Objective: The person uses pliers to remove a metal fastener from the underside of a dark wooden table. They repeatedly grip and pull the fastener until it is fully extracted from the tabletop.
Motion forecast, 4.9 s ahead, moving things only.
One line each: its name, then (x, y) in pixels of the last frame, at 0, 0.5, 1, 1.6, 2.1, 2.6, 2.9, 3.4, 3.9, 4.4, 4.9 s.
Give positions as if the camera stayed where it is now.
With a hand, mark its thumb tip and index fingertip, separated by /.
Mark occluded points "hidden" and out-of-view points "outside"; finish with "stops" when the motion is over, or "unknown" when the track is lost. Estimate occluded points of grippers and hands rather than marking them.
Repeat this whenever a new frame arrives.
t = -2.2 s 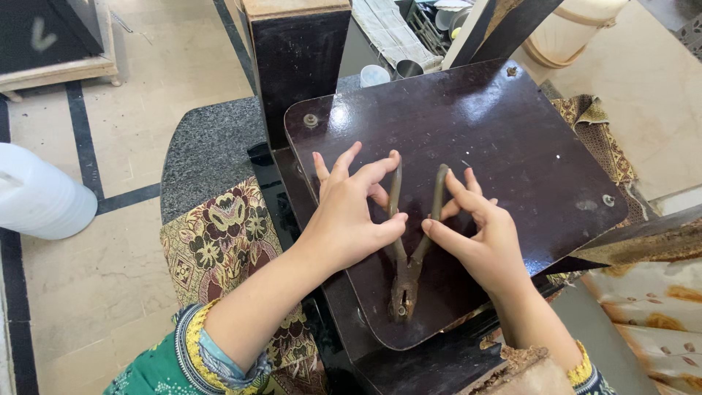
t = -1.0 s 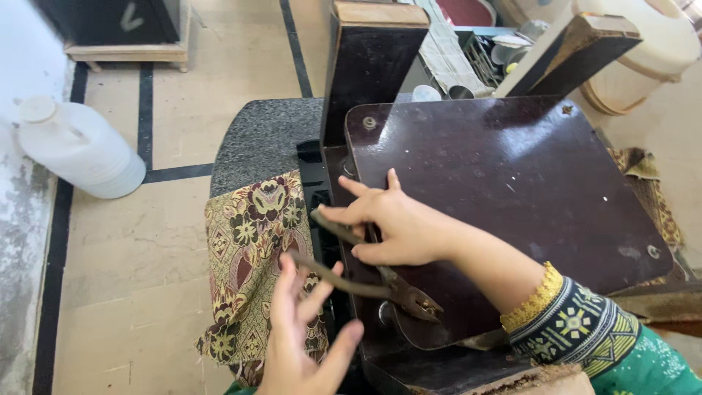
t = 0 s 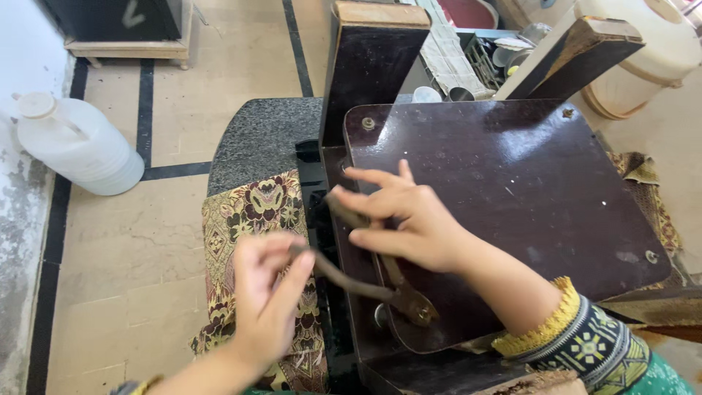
rusty metal pliers: (397, 291) (432, 276) (456, 274) (455, 279) (454, 277) (450, 281) (445, 283) (444, 278) (438, 278) (409, 286) (391, 298)
small metal nut: (422, 315) (429, 316) (433, 317) (433, 317) (433, 317) (433, 317) (433, 317) (437, 319) (439, 316) (432, 314) (427, 314)
left hand: (304, 266)/(289, 247) (421, 177)/(410, 157) (467, 213)/(468, 165) (476, 210)/(476, 170) (477, 211)/(476, 177) (448, 210)/(436, 178) (446, 211)/(434, 179) (457, 212)/(444, 181) (444, 213)/(428, 175) (343, 247)/(309, 216) (319, 300)/(282, 265)
right hand: (361, 238)/(337, 200) (455, 217)/(473, 172) (489, 220)/(508, 183) (483, 224)/(498, 184) (480, 224)/(502, 171) (496, 232)/(521, 189) (485, 232)/(506, 196) (469, 226)/(484, 191) (450, 224)/(463, 181) (378, 229)/(365, 178) (336, 265)/(301, 231)

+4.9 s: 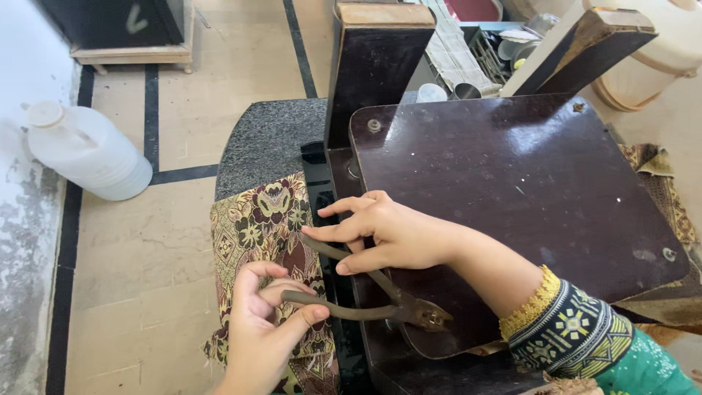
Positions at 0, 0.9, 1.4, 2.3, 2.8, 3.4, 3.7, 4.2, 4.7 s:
rusty metal pliers: (398, 306) (394, 311) (411, 291) (452, 288) (446, 283) (425, 291) (414, 299) (521, 221) (515, 224)
left hand: (324, 308)/(287, 273) (306, 313)/(289, 276) (335, 250)/(320, 209) (450, 206)/(434, 169) (445, 206)/(419, 169) (388, 236)/(353, 195) (353, 248)/(321, 206) (427, 330)/(464, 295) (448, 348)/(483, 290)
right hand: (341, 274)/(304, 240) (335, 281)/(295, 241) (399, 225)/(387, 168) (496, 234)/(510, 202) (474, 222)/(483, 189) (389, 235)/(377, 207) (384, 233)/(375, 204) (576, 159)/(570, 144) (567, 173)/(560, 161)

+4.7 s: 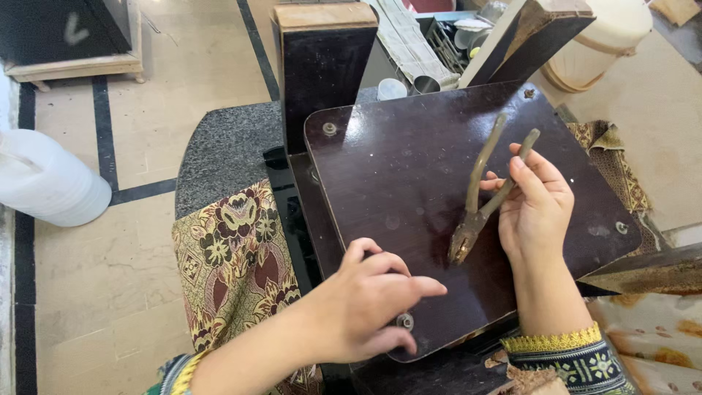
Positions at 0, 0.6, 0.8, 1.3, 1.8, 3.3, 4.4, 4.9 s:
rusty metal pliers: (475, 216) (465, 222) stops
small metal nut: (406, 321) (409, 323) (409, 322) (411, 323) (411, 321) (396, 312) (390, 274) (390, 274)
left hand: (410, 350)/(440, 288) (405, 337)/(436, 290) (392, 336)/(439, 285) (405, 338)/(433, 285) (410, 332)/(436, 288) (396, 321)/(412, 276) (407, 351)/(439, 276) (415, 336)/(461, 299)
right hand: (519, 162)/(513, 151) (497, 167)/(493, 157) (497, 167)/(492, 155) (494, 168)/(489, 156) stops

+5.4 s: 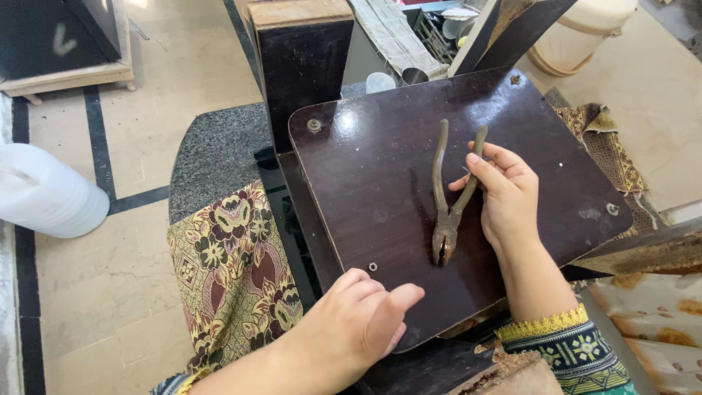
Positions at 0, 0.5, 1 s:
left hand: (400, 329)/(417, 289) (388, 325)/(443, 274) (388, 334)/(445, 263)

